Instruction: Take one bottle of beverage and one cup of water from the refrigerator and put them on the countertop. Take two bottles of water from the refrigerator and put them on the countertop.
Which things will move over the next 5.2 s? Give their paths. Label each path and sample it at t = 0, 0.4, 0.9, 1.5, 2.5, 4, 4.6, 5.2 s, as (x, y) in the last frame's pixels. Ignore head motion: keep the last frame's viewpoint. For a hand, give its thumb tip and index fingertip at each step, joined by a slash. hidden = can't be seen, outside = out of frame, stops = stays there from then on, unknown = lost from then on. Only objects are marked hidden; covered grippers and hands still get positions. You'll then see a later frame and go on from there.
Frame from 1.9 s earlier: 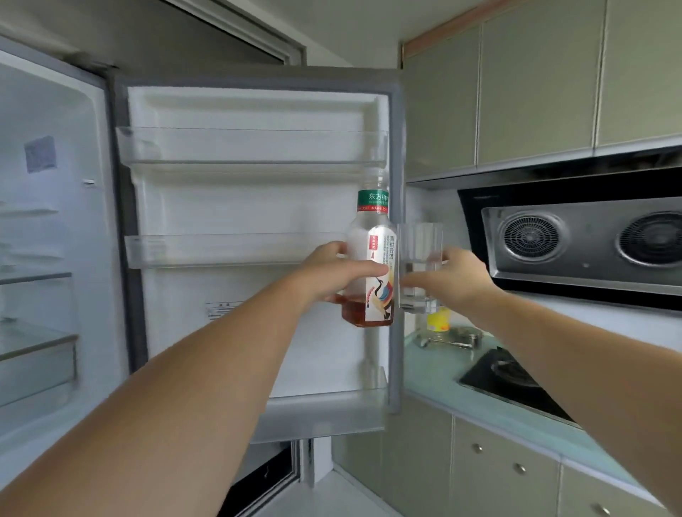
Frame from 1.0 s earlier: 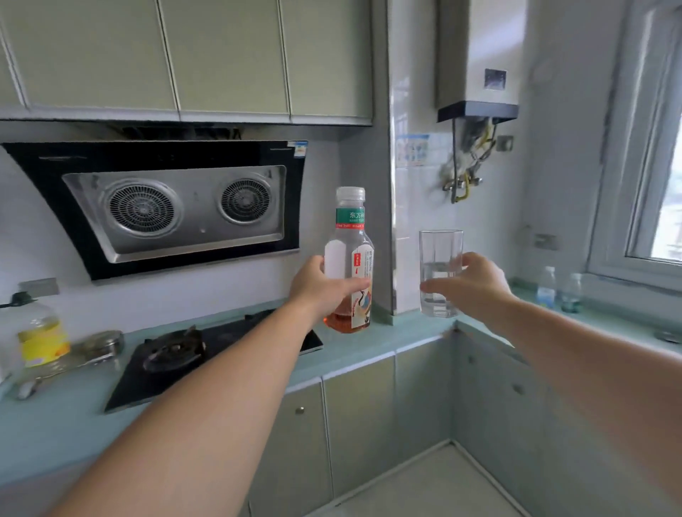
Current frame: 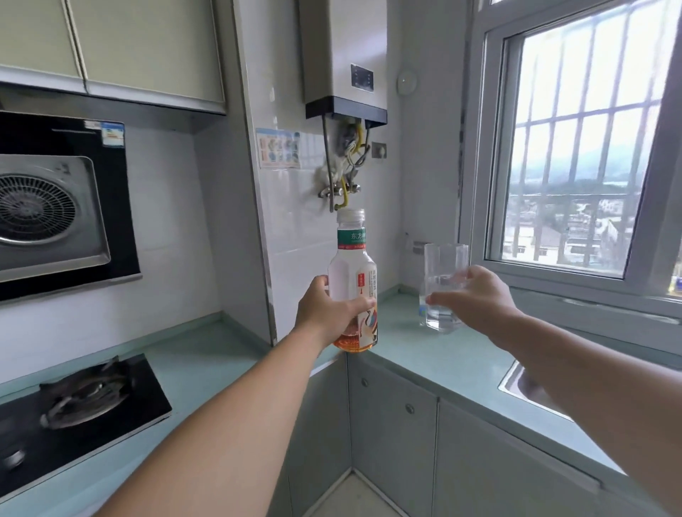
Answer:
tea beverage bottle with white cap: (353, 284) (319, 266) (359, 260) (422, 255) (415, 276) (380, 288) (382, 289) (394, 280)
clear drinking glass: (444, 287) (408, 274) (428, 265) (466, 262) (447, 288) (402, 308) stops
left hand: (372, 295)/(346, 281) (337, 280)/(324, 269) (376, 277)/(364, 266) (433, 273)/(418, 264) (422, 295)/(411, 289) (387, 306)/(379, 303) (391, 311)/(380, 309) (461, 291)/(458, 290)
right hand: (427, 298)/(447, 280) (390, 280)/(409, 270) (412, 270)/(428, 264) (454, 265)/(467, 259) (440, 291)/(447, 285) (395, 310)/(403, 306) (397, 305)/(409, 304) (486, 294)/(494, 293)

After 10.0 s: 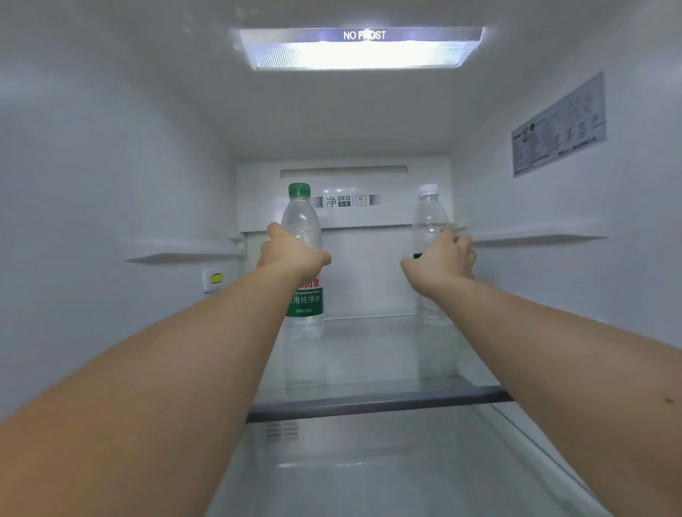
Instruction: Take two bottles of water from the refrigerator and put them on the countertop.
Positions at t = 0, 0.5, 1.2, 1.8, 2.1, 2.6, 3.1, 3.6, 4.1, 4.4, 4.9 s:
green-capped water bottle: (303, 261) (304, 262) (330, 262) (405, 289) hidden hidden hidden hidden hidden hidden hidden
white-capped water bottle with green label: (430, 254) (421, 258) (394, 257) outside hidden hidden hidden hidden hidden hidden hidden
left hand: (327, 256)/(284, 235) (327, 269)/(287, 248) (367, 271)/(316, 231) (563, 333)/(359, 194) unknown
right hand: (410, 260)/(441, 237) (407, 265)/(433, 250) (364, 264)/(400, 258) unknown

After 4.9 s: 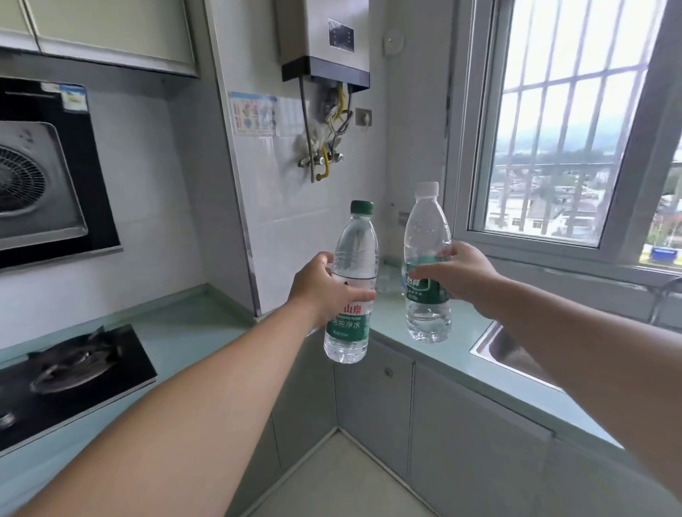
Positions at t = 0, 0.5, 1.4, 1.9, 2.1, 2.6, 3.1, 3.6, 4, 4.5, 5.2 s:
green-capped water bottle: (353, 282) (326, 277) (384, 275) (397, 282) (398, 281) (393, 286) (402, 290) (399, 291) (399, 294) (399, 296) (399, 289)
white-capped water bottle with green label: (427, 264) (382, 256) (425, 267) (417, 276) (419, 275) (418, 274) (417, 280) (417, 284) (419, 284) (419, 285) (415, 279)
left hand: (377, 291)/(343, 258) (330, 272)/(313, 255) (393, 272)/(380, 257) (401, 275)/(394, 264) (400, 272)/(394, 263) (397, 278)/(392, 271) (403, 283)/(398, 274) (401, 285)/(396, 276) (400, 288)/(397, 279) (398, 291)/(392, 284) (403, 273)/(403, 272)
right hand: (405, 274)/(426, 265) (366, 262)/(384, 255) (415, 274)/(429, 265) (409, 283)/(422, 277) (410, 280)/(424, 275) (411, 280)/(423, 275) (408, 289)/(417, 281) (407, 293)/(417, 286) (408, 292)/(418, 286) (409, 292)/(424, 290) (421, 270)/(438, 273)

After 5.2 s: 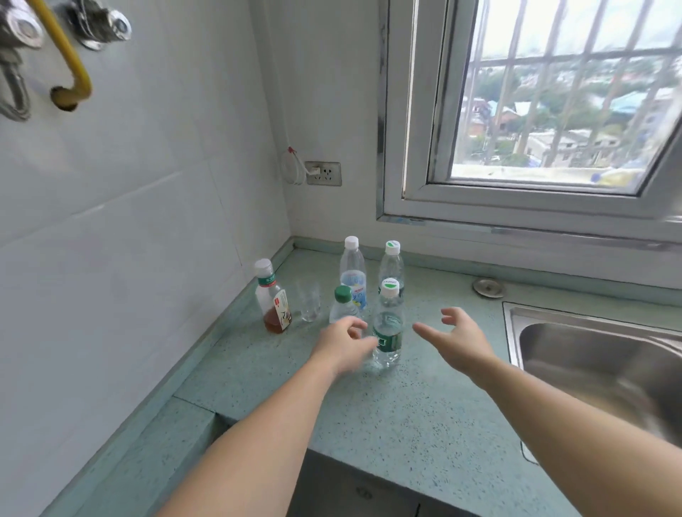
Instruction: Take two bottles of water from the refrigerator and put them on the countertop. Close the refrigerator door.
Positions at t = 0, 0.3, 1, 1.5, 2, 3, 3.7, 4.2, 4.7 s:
left hand: (376, 337)/(370, 326) (414, 350)/(408, 330) unknown
right hand: (413, 321)/(440, 308) (501, 353)/(523, 350) unknown

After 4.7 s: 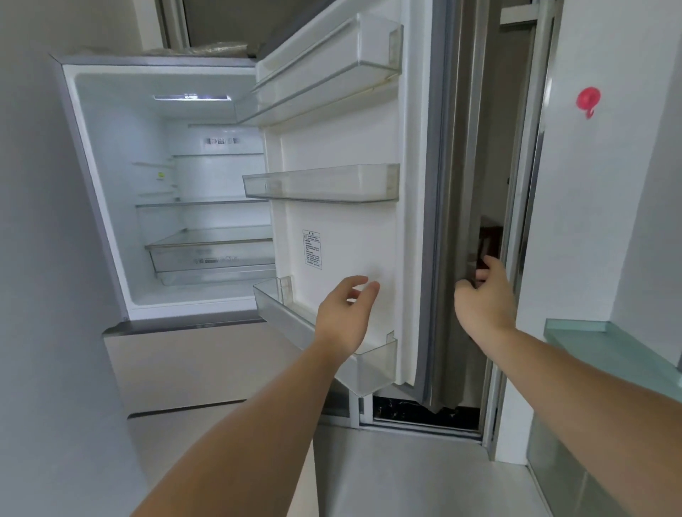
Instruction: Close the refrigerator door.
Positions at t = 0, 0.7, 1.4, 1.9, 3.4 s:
upper refrigerator door: (346, 208) (280, 212) (155, 194) (166, 185) (202, 187)
left hand: (373, 279)/(372, 276) (146, 321)/(166, 313) outside outside/(7, 294) (113, 265)/(116, 261)
right hand: (462, 280)/(483, 253) (309, 308)/(313, 287) (88, 328)/(93, 312) (113, 303)/(114, 293) (148, 281)/(163, 258)

